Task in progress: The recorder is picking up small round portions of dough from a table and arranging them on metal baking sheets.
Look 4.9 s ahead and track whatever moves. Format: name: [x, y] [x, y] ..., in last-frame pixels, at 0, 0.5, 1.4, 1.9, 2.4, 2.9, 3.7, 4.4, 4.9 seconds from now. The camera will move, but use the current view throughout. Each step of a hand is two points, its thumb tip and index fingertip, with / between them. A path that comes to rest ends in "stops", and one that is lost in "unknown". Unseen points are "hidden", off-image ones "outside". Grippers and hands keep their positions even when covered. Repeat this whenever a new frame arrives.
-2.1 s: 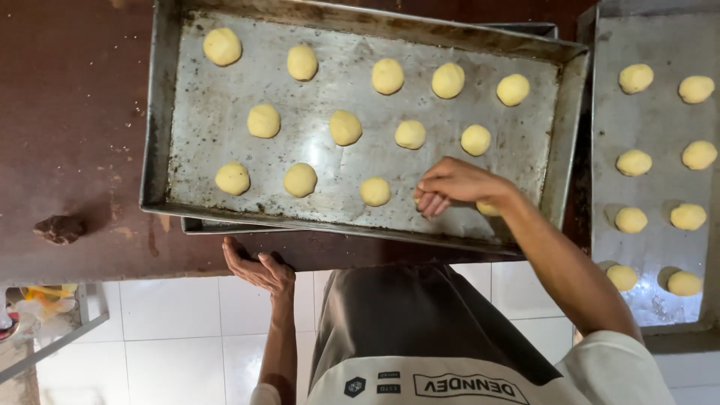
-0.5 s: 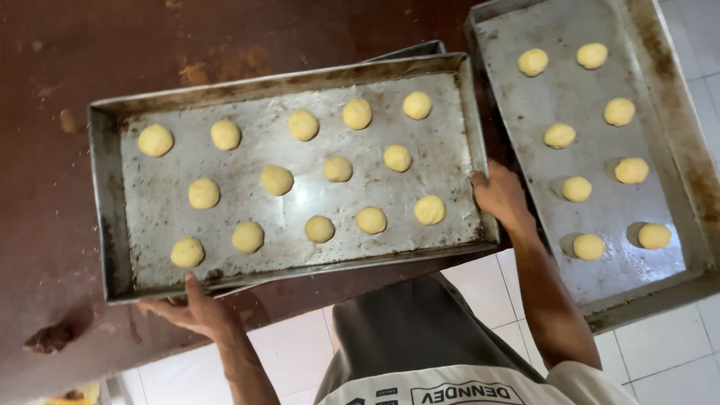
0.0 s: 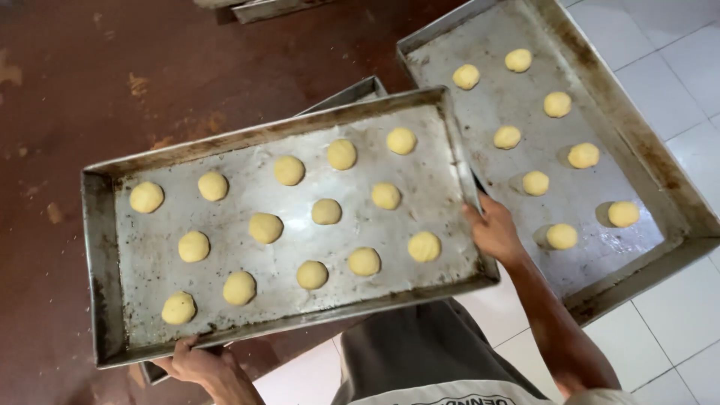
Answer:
metal baking tray with dough balls: [290, 225] [499, 150] [555, 134] [545, 109] stops
left hand: [194, 336]/[142, 334] [351, 150]/[313, 122] [446, 63]/[421, 31] [317, 162]/[276, 135] [229, 372]/[199, 387] [228, 367]/[196, 386] [235, 378]/[206, 398] [234, 376]/[204, 396] [232, 371]/[201, 388]
right hand: [465, 206]/[466, 191] [645, 291]/[644, 283] [610, 278]/[619, 272] [470, 203]/[469, 185] [381, 206]/[371, 182] [383, 192]/[383, 186] [330, 156]/[333, 166] [274, 189]/[264, 159] [238, 223]/[224, 195]

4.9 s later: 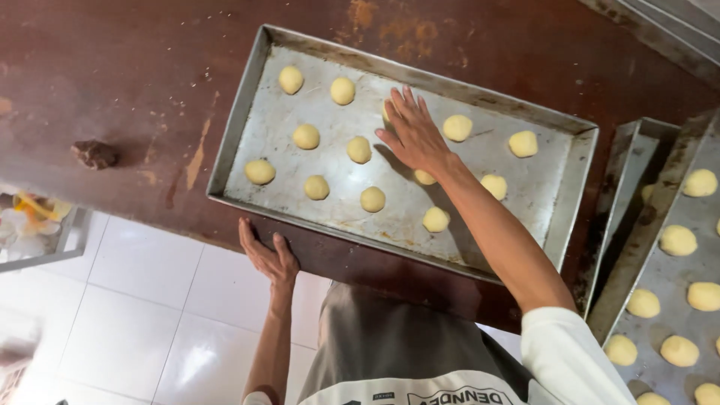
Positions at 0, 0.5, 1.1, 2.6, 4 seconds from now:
left hand: [275, 233]/[243, 220] [284, 231]/[252, 215] stops
right hand: [381, 130]/[391, 98] [329, 108]/[339, 73] [281, 95]/[287, 63] [381, 177]/[407, 146] [435, 187]/[429, 201]

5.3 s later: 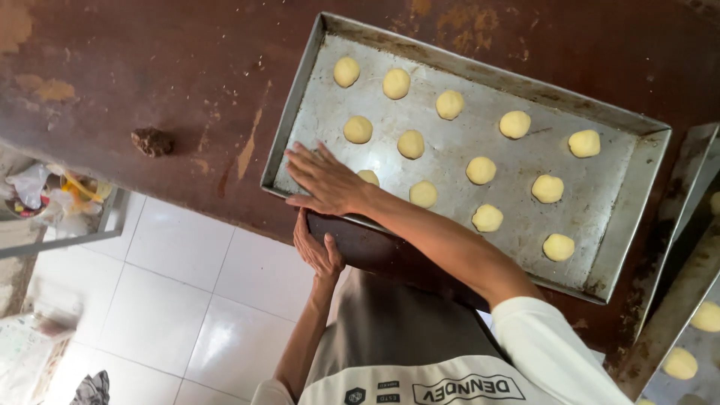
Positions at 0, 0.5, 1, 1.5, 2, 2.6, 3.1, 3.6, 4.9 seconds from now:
metal baking tray with dough balls: [461, 155] [461, 155] [490, 155] [508, 148] [487, 153] [607, 204] outside outside outside
left hand: [328, 234]/[301, 211] [329, 237]/[296, 221] [344, 225]/[302, 202] [358, 198]/[307, 191] [353, 200]/[301, 195] [371, 203]/[347, 166] [574, 164]/[575, 106] outside outside
right hand: [289, 203]/[288, 163] [323, 200]/[316, 161] [583, 221]/[600, 213] [623, 201]/[643, 191] [606, 207]/[606, 204] [671, 298]/[691, 279] outside outside outside

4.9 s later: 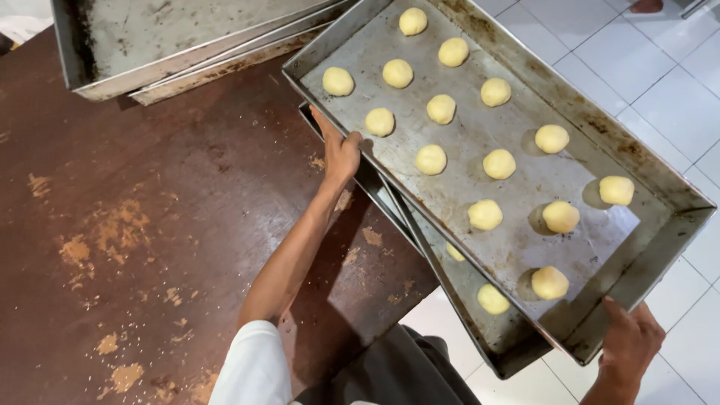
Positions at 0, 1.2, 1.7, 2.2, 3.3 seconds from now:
metal baking tray with dough balls: [489, 158] hidden hidden [508, 174] [508, 174]
left hand: [354, 133]/[311, 105] [250, 255]/[202, 252] [251, 257]/[204, 249] [235, 272]/[186, 272] [246, 340]/[197, 354]

